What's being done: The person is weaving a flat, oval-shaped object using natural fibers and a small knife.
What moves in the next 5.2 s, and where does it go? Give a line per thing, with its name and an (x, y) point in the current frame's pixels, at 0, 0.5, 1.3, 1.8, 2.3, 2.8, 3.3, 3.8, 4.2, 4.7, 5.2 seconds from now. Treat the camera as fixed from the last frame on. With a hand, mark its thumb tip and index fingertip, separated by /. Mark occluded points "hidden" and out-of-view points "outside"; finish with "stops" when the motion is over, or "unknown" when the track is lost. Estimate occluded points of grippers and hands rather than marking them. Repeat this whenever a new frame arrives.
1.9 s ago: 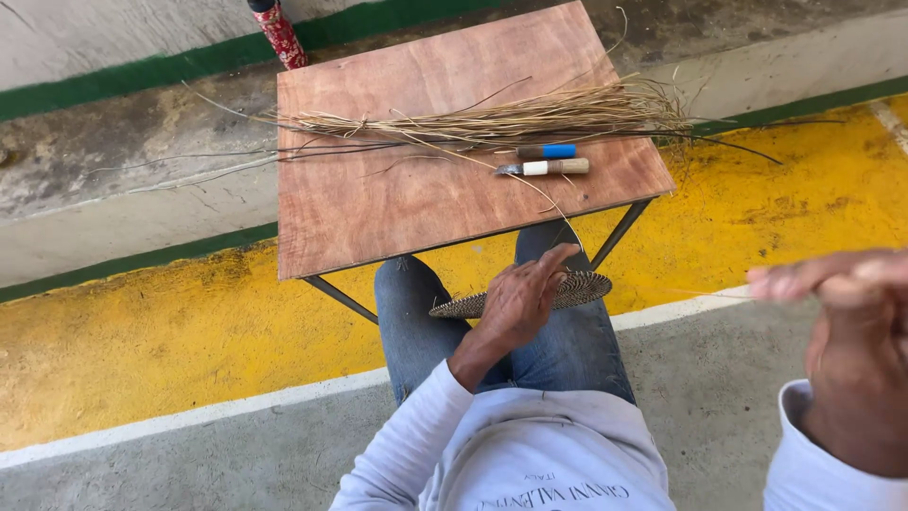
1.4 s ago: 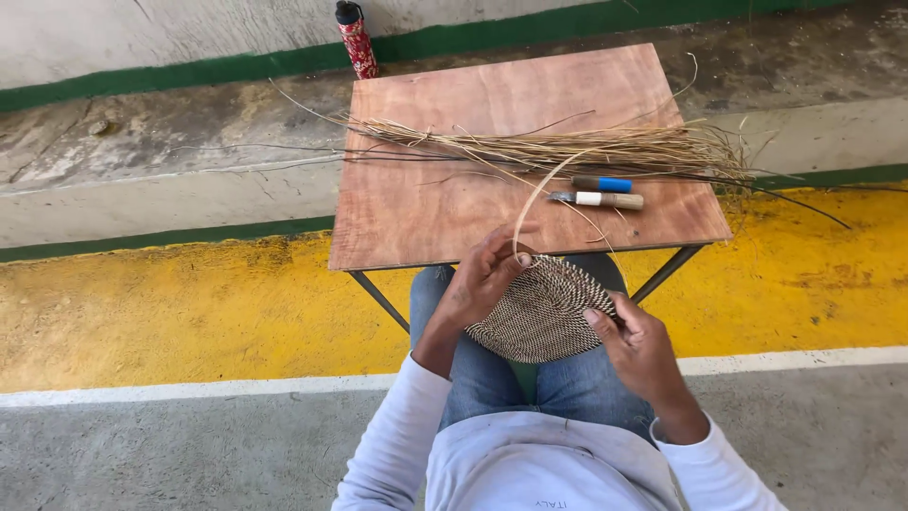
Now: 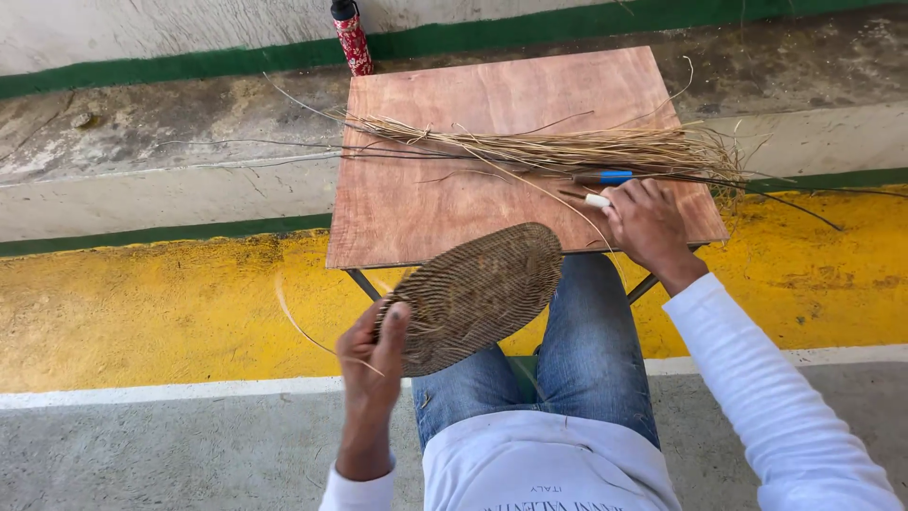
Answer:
oval woven fiber mat: (468, 299) (571, 325) (601, 337) (595, 335) (596, 336) (594, 336) (587, 328) (591, 329) (598, 324) stops
small knife with white-taped wooden handle: (603, 203) (665, 302) (626, 401) (624, 391) (635, 387) (639, 384) (674, 378) (625, 387) (643, 381) (623, 382) (641, 378)
left hand: (402, 310)/(412, 299) (553, 347)/(536, 333) (595, 401)/(598, 367) (588, 396)/(591, 372) (591, 395)/(589, 373) (592, 394)/(594, 367) (581, 381)/(584, 353) (583, 385)/(588, 358) (584, 385)/(591, 352) (585, 387)/(586, 363) (587, 389)/(591, 359)
right hand: (607, 212)/(608, 194) (677, 313)/(664, 297) (612, 404)/(621, 363) (613, 400)/(616, 356) (624, 401)/(618, 358) (633, 395)/(618, 354) (662, 375)/(671, 327) (607, 394)/(615, 356) (625, 388)/(635, 346) (605, 390)/(615, 354) (629, 392)/(619, 353)

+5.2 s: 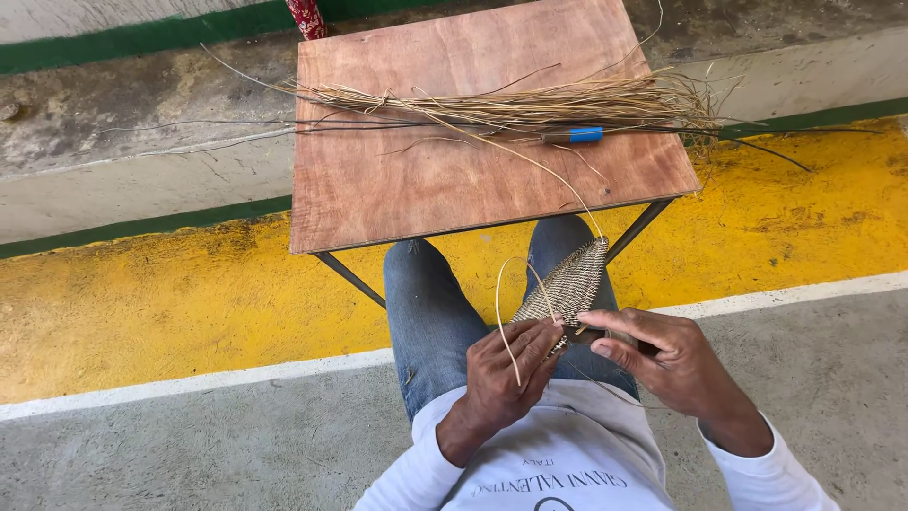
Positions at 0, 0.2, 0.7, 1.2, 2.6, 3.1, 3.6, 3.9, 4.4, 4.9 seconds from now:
oval woven fiber mat: (563, 292) (563, 293) (549, 284) (546, 287) (505, 277) (509, 264) (470, 260) (398, 271) (261, 286) (302, 298)
small knife with white-taped wooden handle: (607, 338) (628, 327) (585, 337) (581, 329) (627, 314) (587, 334) (801, 227) (841, 233) (555, 201) (495, 183)
left hand: (557, 355)/(557, 325) (554, 353)/(553, 323) (539, 338)/(537, 313) (542, 347)/(540, 322) (441, 283)/(441, 266) (417, 275)/(428, 265) (377, 292)/(388, 282) (284, 322)/(296, 315) (151, 375)/(166, 362) (184, 362)/(205, 351)
right hand: (598, 353)/(586, 316) (635, 322)/(614, 298) (570, 348)/(578, 306) (567, 338)/(574, 315) (599, 318)/(597, 308) (562, 333)/(565, 309) (758, 199)/(755, 211) (812, 198)/(800, 216) (546, 213)/(549, 188) (472, 194)/(462, 171)

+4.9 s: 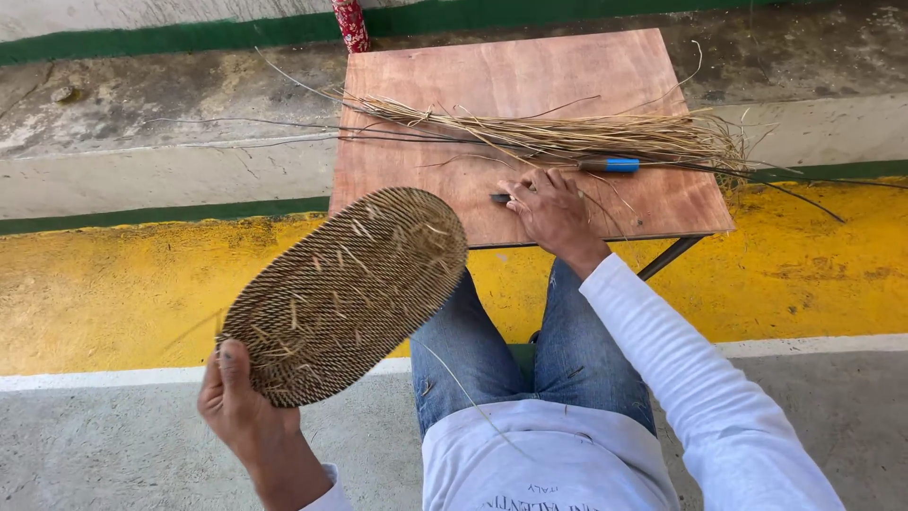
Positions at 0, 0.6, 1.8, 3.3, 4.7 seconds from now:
oval woven fiber mat: (342, 295) (470, 282) (506, 352) (552, 320) (558, 311)
left hand: (228, 347)/(247, 338) (351, 307)/(366, 296) (530, 392)/(526, 367) (614, 336)/(616, 323) (622, 299)/(624, 294)
right hand: (509, 209)/(501, 186) (666, 280)/(654, 276) (579, 338)/(555, 321) (627, 331)/(630, 320) (711, 257)/(712, 235)

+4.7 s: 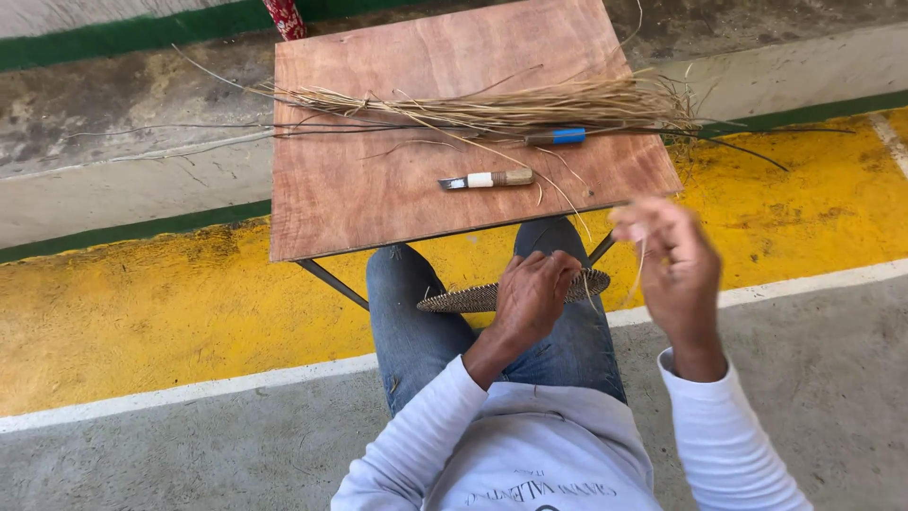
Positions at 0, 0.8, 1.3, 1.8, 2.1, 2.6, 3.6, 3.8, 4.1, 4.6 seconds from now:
left hand: (574, 274)/(575, 269) (572, 278)/(579, 270) (574, 278)/(579, 271) (577, 281)/(581, 274) (576, 281)/(580, 275) (580, 286)/(580, 280) stops
right hand: (647, 225)/(647, 203) (601, 255)/(600, 247) (603, 254)/(604, 249) (604, 256)/(603, 251) (604, 257)/(602, 253) (593, 272)/(587, 273) (603, 279)/(596, 280) (604, 279)/(594, 280) (601, 279)/(591, 282) (592, 278)/(592, 282)

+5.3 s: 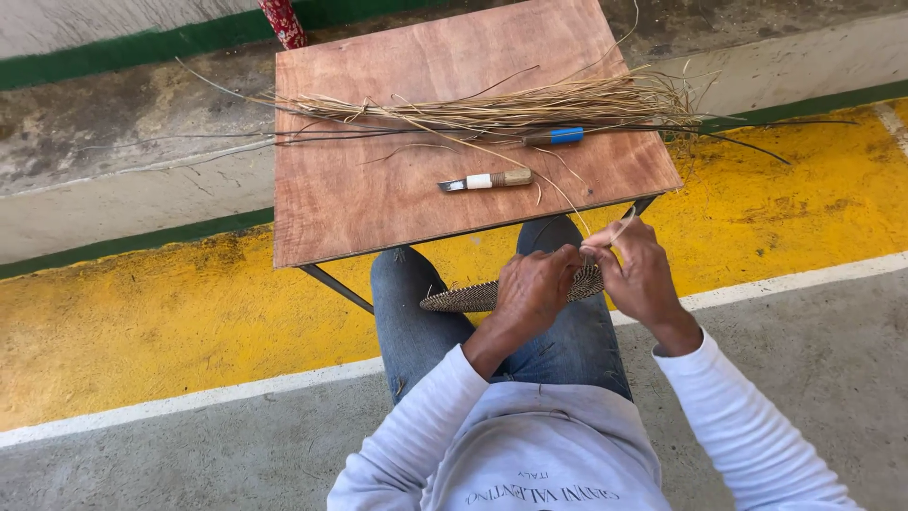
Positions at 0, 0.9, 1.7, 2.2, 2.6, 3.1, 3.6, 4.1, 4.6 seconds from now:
left hand: (570, 273)/(576, 261) (570, 261)/(582, 245) (563, 275)/(579, 252) (566, 275)/(566, 262) (555, 285)/(565, 268) (559, 289)/(569, 270) (560, 284)/(567, 271) (558, 272)/(560, 263) (561, 268)/(558, 263)
right hand: (590, 248)/(591, 244) (574, 269)/(582, 260) (628, 294)/(615, 293) (651, 228)/(653, 217) (588, 250)/(589, 242) (581, 267)/(584, 243) (580, 265)/(583, 237) (573, 277)/(571, 266) (562, 365)/(550, 363)

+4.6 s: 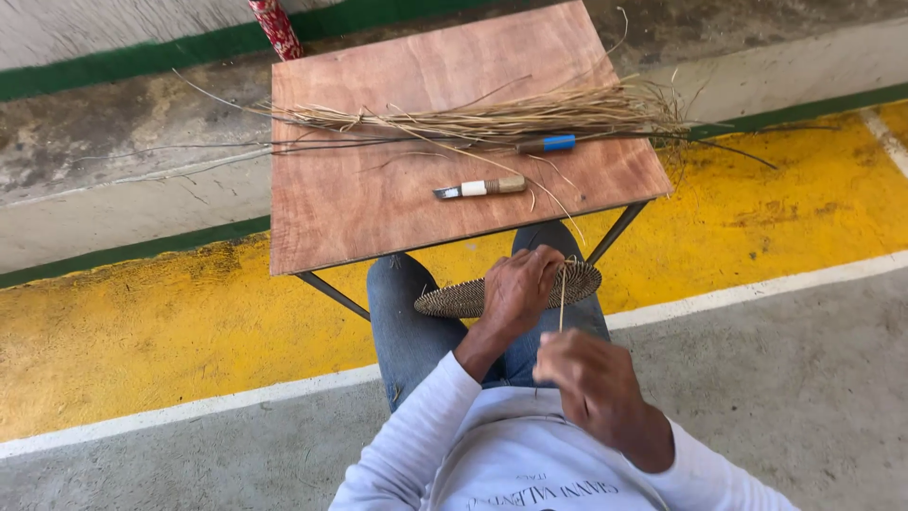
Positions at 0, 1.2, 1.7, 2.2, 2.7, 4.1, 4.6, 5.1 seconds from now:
oval woven fiber mat: (508, 292) (507, 298) (507, 298) (507, 297) (507, 292) (491, 322) (468, 358) (480, 350)
small knife with white-taped wooden handle: (480, 187) (480, 187) (480, 187) (480, 187) (480, 187) (480, 187) (476, 186) (698, 117)
left hand: (559, 267)/(556, 263) (552, 287)/(560, 271) (556, 288)/(561, 273) (557, 287)/(563, 272) (555, 276)/(562, 262) (529, 277)/(531, 271) (498, 290)/(496, 288) (521, 294)/(517, 289)
right hand: (560, 363)/(549, 360) (572, 271)/(573, 262) (582, 258)/(576, 259) (577, 264)/(569, 267) (566, 286)/(574, 258) (608, 233)/(607, 224) (476, 197)/(474, 177) (678, 128)/(675, 121)

